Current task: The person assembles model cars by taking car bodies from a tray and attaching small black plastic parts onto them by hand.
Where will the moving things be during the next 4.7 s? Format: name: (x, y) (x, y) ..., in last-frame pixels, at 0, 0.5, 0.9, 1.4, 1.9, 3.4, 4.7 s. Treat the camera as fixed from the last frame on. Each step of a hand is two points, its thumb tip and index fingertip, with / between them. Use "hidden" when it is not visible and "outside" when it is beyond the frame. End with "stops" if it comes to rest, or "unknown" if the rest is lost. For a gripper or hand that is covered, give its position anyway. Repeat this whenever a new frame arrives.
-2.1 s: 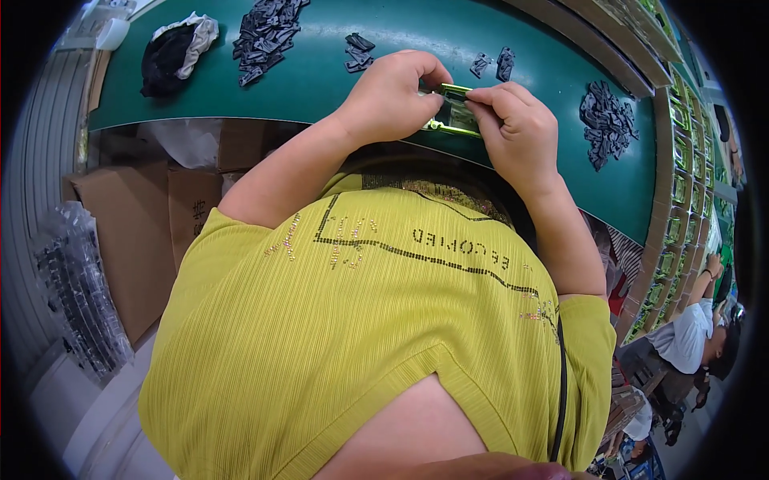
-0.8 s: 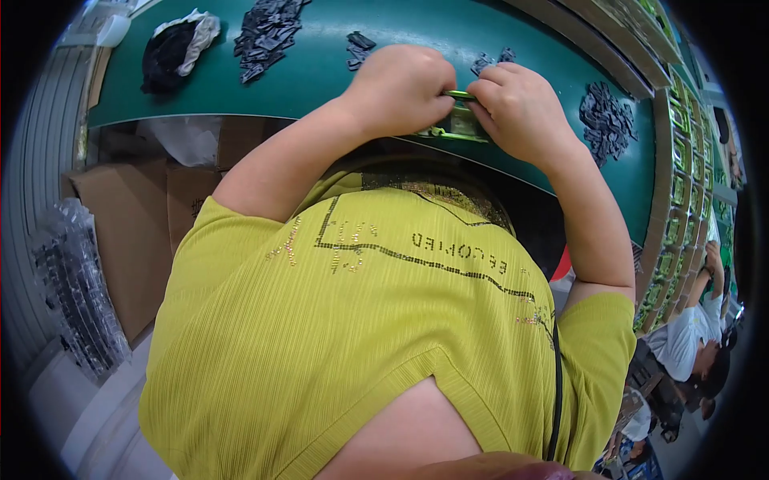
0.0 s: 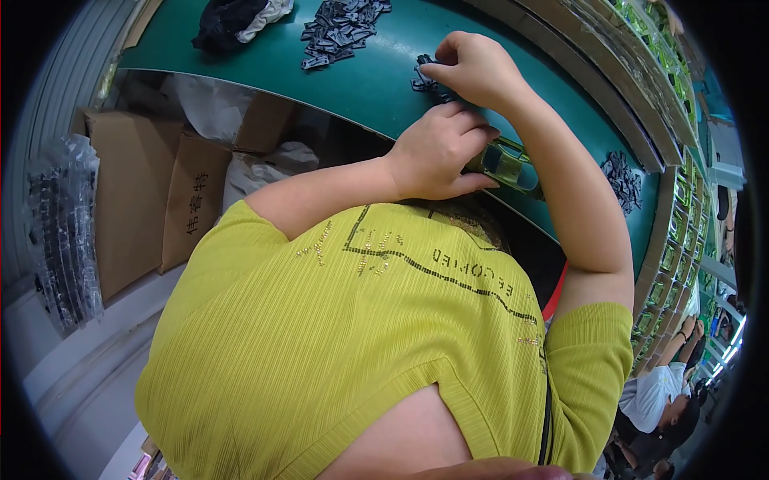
green model car body: (502, 163) (503, 163) (505, 166) (501, 163) (498, 160) (505, 151) (540, 146)
small black plastic part: (425, 61) (427, 59) (440, 50) (498, 169) (490, 169) hidden hidden
left hand: (487, 181)/(497, 135) (493, 183)/(499, 137) (490, 184)/(501, 139) (475, 167)/(502, 134) (476, 166)/(501, 138) (491, 167)/(494, 152) (549, 86)/(552, 98)
right hand: (435, 66)/(446, 57) (436, 63)/(443, 60) (453, 50)/(456, 49) (515, 176)/(515, 169) (515, 183)/(502, 172) (523, 178)/(522, 171) (566, 124)/(563, 112)

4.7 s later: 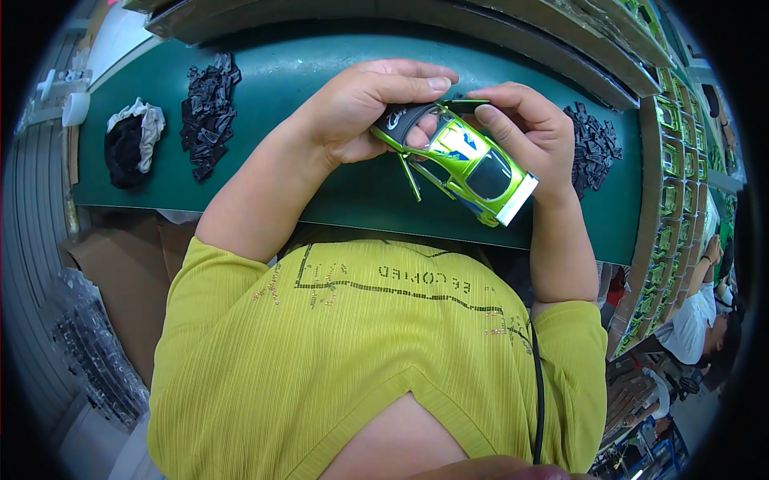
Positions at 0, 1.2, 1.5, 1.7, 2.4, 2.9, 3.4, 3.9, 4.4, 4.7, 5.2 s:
green model car body: (454, 156) (443, 77) (452, 85) (461, 82) (453, 62) (457, 82) (448, 122) (449, 93) hidden hidden hidden
left hand: (437, 77)/(458, 81) (402, 32)/(408, 29) (397, 33)/(402, 27) (404, 41)/(409, 30) (383, 29)/(403, 33) (399, 44)/(414, 45) (441, 78)/(443, 78) (389, 52)/(397, 38) (411, 63)/(411, 33) (427, 72)/(423, 46) (444, 85)/(440, 65)
right hand: (480, 114)/(473, 98) (535, 119)/(534, 114) (438, 145)/(439, 124) (447, 121)/(427, 129) (457, 129)/(465, 114) (452, 135)/(461, 126) (445, 137)/(456, 75) (492, 111)/(489, 97) unknown

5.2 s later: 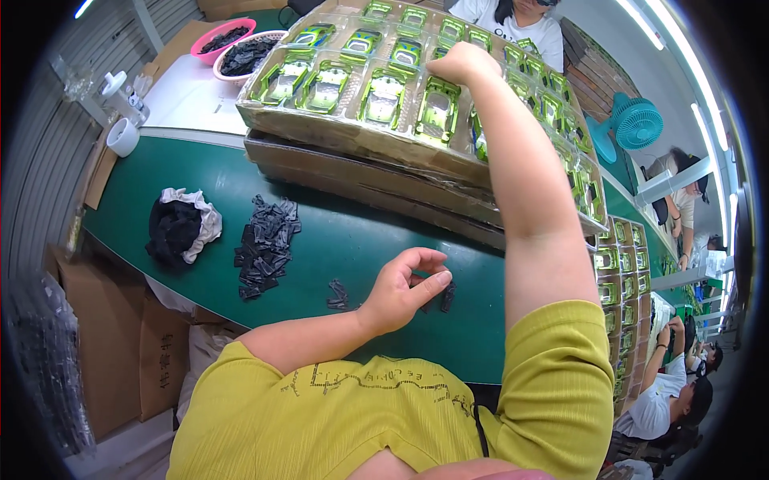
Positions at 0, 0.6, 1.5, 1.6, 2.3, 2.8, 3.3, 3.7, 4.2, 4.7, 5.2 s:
green model car body: (443, 55) (533, 75) (405, 333) (408, 331) (407, 335) (407, 333) (400, 326) (398, 324) (397, 325) (403, 324) (416, 334)
small black plastic part: (446, 298) (446, 298) (448, 278) (450, 279) (457, 290) (425, 338) (398, 325) (397, 321) (401, 322) (404, 319) hidden
small black plastic part: hidden hidden hidden (444, 290) (441, 322) (435, 329) stops
left hand: (446, 277)/(443, 258) (445, 263)/(432, 234) (391, 324)/(387, 313) (390, 321)/(386, 309) (436, 308)/(434, 283) (388, 323)/(395, 306) (388, 320)/(390, 307) (389, 318)/(390, 306) (394, 318)/(394, 307) (394, 318)/(393, 308) (404, 351)/(398, 320)
right hand: (435, 68)/(451, 66) (553, 84)/(548, 91) (451, 291)/(457, 283) (459, 289)/(462, 282) (465, 292)/(465, 287) (431, 335)/(430, 326) (415, 326)/(413, 325) (413, 325)/(413, 324) (410, 323)/(414, 322) (414, 314)/(421, 313) (419, 322)/(420, 312)

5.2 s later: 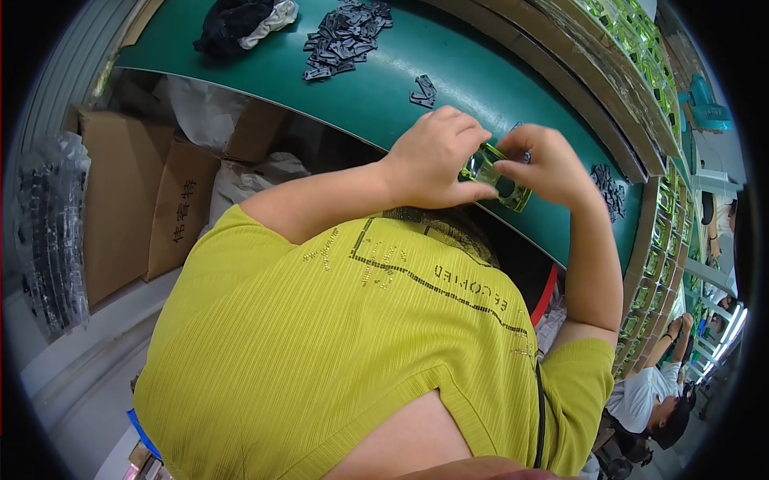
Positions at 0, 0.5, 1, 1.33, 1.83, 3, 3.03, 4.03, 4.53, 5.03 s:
green model car body: (493, 174) (489, 179) (487, 178) (482, 179) (483, 174) (481, 165) (480, 166) (485, 170) (535, 137) (533, 150)
small black plastic part: (425, 85) (425, 80) (506, 158) (480, 184) (479, 184) hidden hidden hidden hidden hidden
left hand: (480, 185)/(483, 144) (473, 195)/(483, 150) (461, 186)/(487, 151) (460, 184)/(493, 157) (461, 181)/(491, 152) (462, 179)/(480, 166) (461, 179)/(477, 171) (468, 183)/(478, 176) (525, 135)/(538, 123) (547, 98)/(555, 107)
right hand: (502, 157)/(504, 148) (426, 89)/(445, 87) (513, 165)/(515, 152) (496, 198)/(490, 187) (496, 196)/(488, 185) (498, 183)/(489, 167) (498, 181)/(490, 163) (493, 192)/(494, 145) (555, 164)/(571, 116) (558, 127)/(559, 120)

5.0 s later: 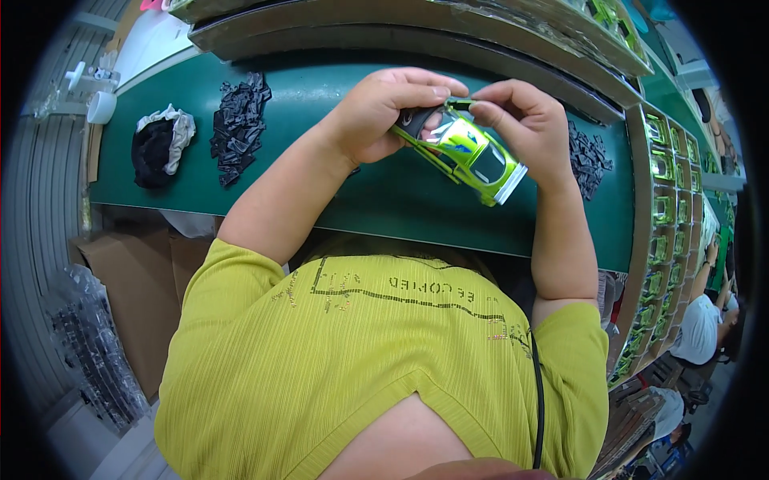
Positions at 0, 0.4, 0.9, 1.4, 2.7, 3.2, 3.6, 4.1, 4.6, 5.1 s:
green model car body: (461, 149) (454, 156) (452, 174) (455, 174) (449, 175) (447, 102) (434, 86) (431, 75) (460, 100) (452, 76)
left hand: (443, 88)/(465, 89) (429, 91)/(456, 96) (436, 104)/(463, 104) (443, 110)/(463, 106) (444, 115)/(460, 107) (408, 65)/(422, 66) (403, 57)/(400, 56) (387, 47)/(375, 52) (417, 70)/(404, 66) (391, 54)/(400, 50)
right hand: (475, 112)/(474, 103) (472, 122)/(470, 109) (480, 135)/(483, 128) (465, 137)/(474, 129) (467, 134)/(470, 129) (534, 96)/(527, 99) (450, 139)/(443, 107) (433, 151)/(427, 122) (447, 122)/(442, 150) (453, 117)/(438, 122)

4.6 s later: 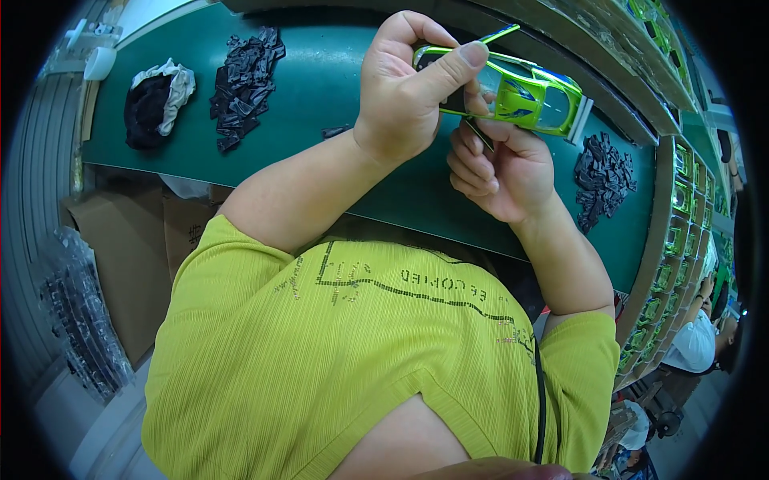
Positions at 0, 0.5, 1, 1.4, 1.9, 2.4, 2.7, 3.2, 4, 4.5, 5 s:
green model car body: (509, 94) (502, 64) (494, 70) (488, 74) (475, 93) (468, 83) (496, 53) hidden hidden hidden hidden
left hand: (468, 50)/(453, 43) (437, 25)/(447, 24) (441, 36)/(447, 36) (448, 48)/(448, 42) (462, 54)/(460, 44) (449, 41)/(447, 26) (444, 40)/outside (488, 70)/(472, 41) (515, 120)/(509, 111) (515, 125)/(501, 122) (514, 128)/(501, 119)
right hand: (488, 113)/(478, 143) (495, 108)/(474, 109) (481, 120)/(491, 112) (489, 119)/(491, 105) (461, 130)/(501, 38) (470, 118)/(489, 50) (568, 81)/(559, 47) unknown

